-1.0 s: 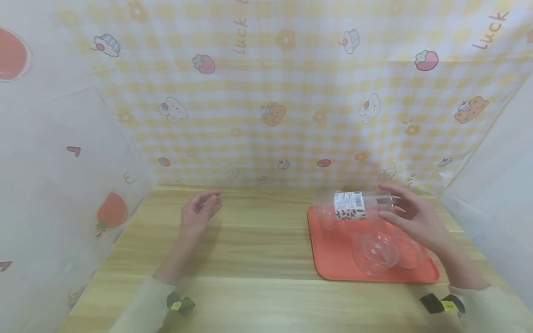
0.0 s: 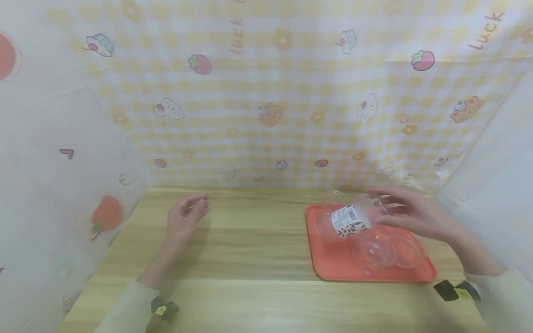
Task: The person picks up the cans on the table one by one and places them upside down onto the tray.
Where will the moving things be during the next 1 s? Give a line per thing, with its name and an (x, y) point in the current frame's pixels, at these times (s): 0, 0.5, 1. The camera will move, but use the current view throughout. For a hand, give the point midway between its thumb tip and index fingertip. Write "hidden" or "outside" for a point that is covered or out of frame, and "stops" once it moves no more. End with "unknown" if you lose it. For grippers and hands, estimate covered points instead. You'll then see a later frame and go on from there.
clear plastic can with white label: (350, 219) (343, 227) (343, 234)
right hand: (371, 209) (353, 212) (341, 222)

